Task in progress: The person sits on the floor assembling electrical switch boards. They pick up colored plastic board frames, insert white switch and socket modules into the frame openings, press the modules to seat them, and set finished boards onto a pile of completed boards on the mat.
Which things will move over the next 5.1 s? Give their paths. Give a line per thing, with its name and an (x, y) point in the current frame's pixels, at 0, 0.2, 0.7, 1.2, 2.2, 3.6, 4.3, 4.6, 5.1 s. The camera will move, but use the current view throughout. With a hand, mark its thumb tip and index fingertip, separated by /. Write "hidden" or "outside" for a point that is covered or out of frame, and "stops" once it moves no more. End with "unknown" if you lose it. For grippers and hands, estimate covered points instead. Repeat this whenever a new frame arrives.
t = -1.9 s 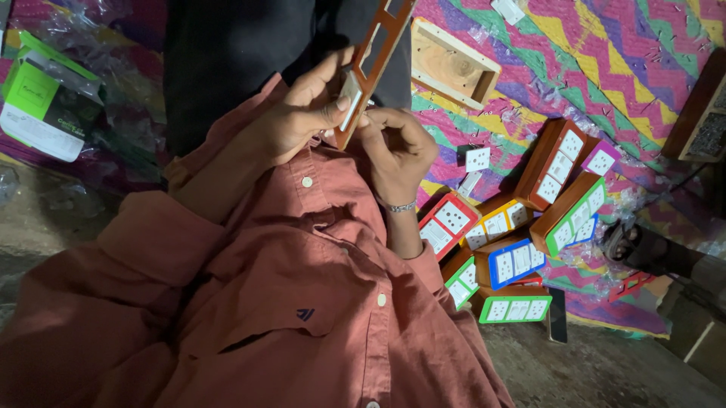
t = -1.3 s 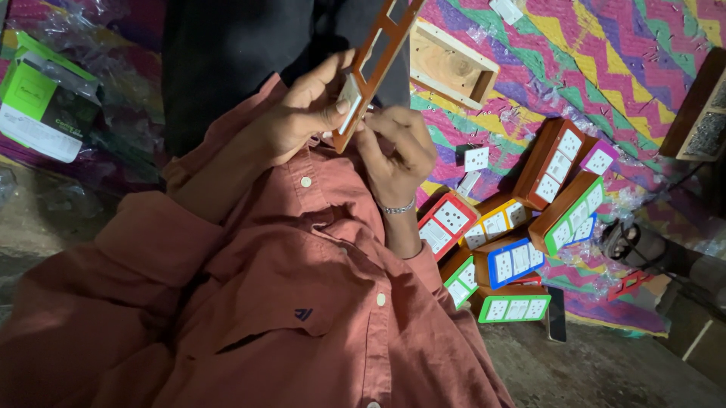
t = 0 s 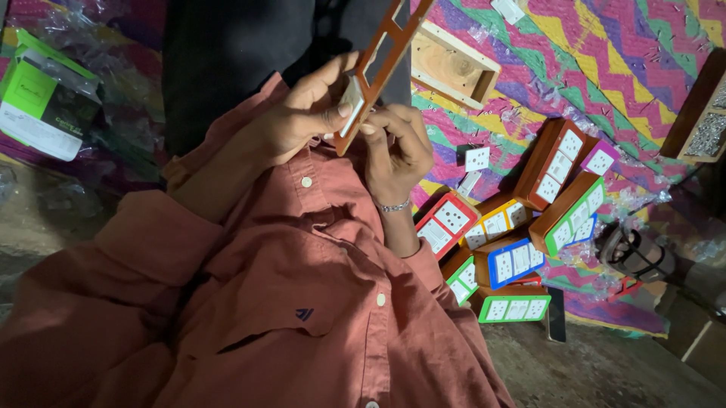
orange plastic board frame with socket: (381, 68) (376, 66) (375, 64) (378, 65) (363, 64) (362, 61) (362, 52) (358, 52) (341, 48)
left hand: (354, 114)/(371, 56) (349, 117)/(369, 54) (349, 111)/(368, 54) (350, 117)/(370, 55) (340, 113)/(360, 60) (338, 101)/(355, 55) (341, 96)/(358, 55) (333, 100)/(350, 56) (310, 86)/(328, 57)
right hand: (366, 119)/(371, 113) (361, 120)/(366, 112) (357, 126)/(364, 113) (358, 123)/(367, 112) (355, 110)/(360, 105) (360, 101)/(354, 92) (359, 99)/(357, 88) (355, 102)/(355, 90) (341, 96)/(342, 90)

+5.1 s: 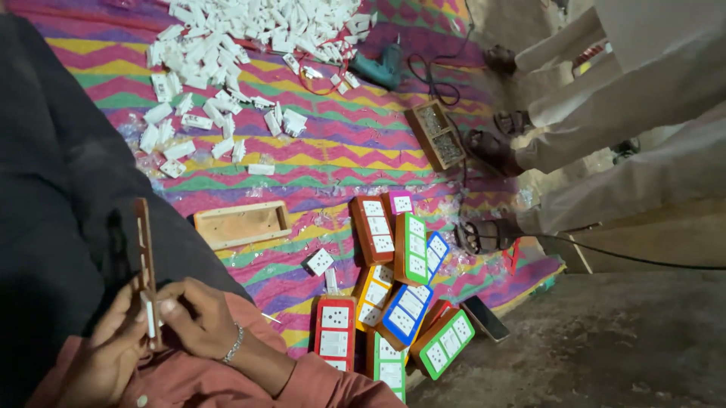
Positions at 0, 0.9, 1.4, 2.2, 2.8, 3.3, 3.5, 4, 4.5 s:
orange plastic board frame with socket: (146, 272) (155, 275) (169, 265) (203, 267) stops
white switch module: (261, 169) (261, 169) (261, 169) (261, 169) (261, 169) (261, 165) (264, 166) (260, 228) (185, 279)
left hand: (139, 315)/(148, 282) (152, 307)/(160, 278) (173, 313)/(156, 267) (200, 330)/(158, 273) (199, 331)/(157, 273) (196, 324)/(151, 269) (192, 322)/(151, 268) (197, 315)/(150, 263) (202, 311)/(164, 260)
right hand: (158, 307)/(159, 302) (163, 308)/(163, 298) (185, 293)/(180, 290) (311, 266)/(323, 245) (275, 179)/(277, 163) (261, 173)/(268, 158) (265, 167)/(269, 152) (272, 238)/(273, 225) (206, 284)/(207, 263)

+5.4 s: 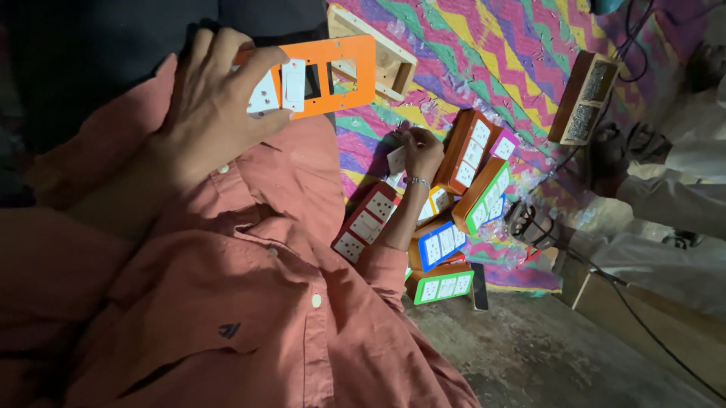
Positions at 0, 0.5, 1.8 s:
right hand: (405, 133)/(412, 129) (399, 129)/(405, 125) (349, 96)/(352, 89)

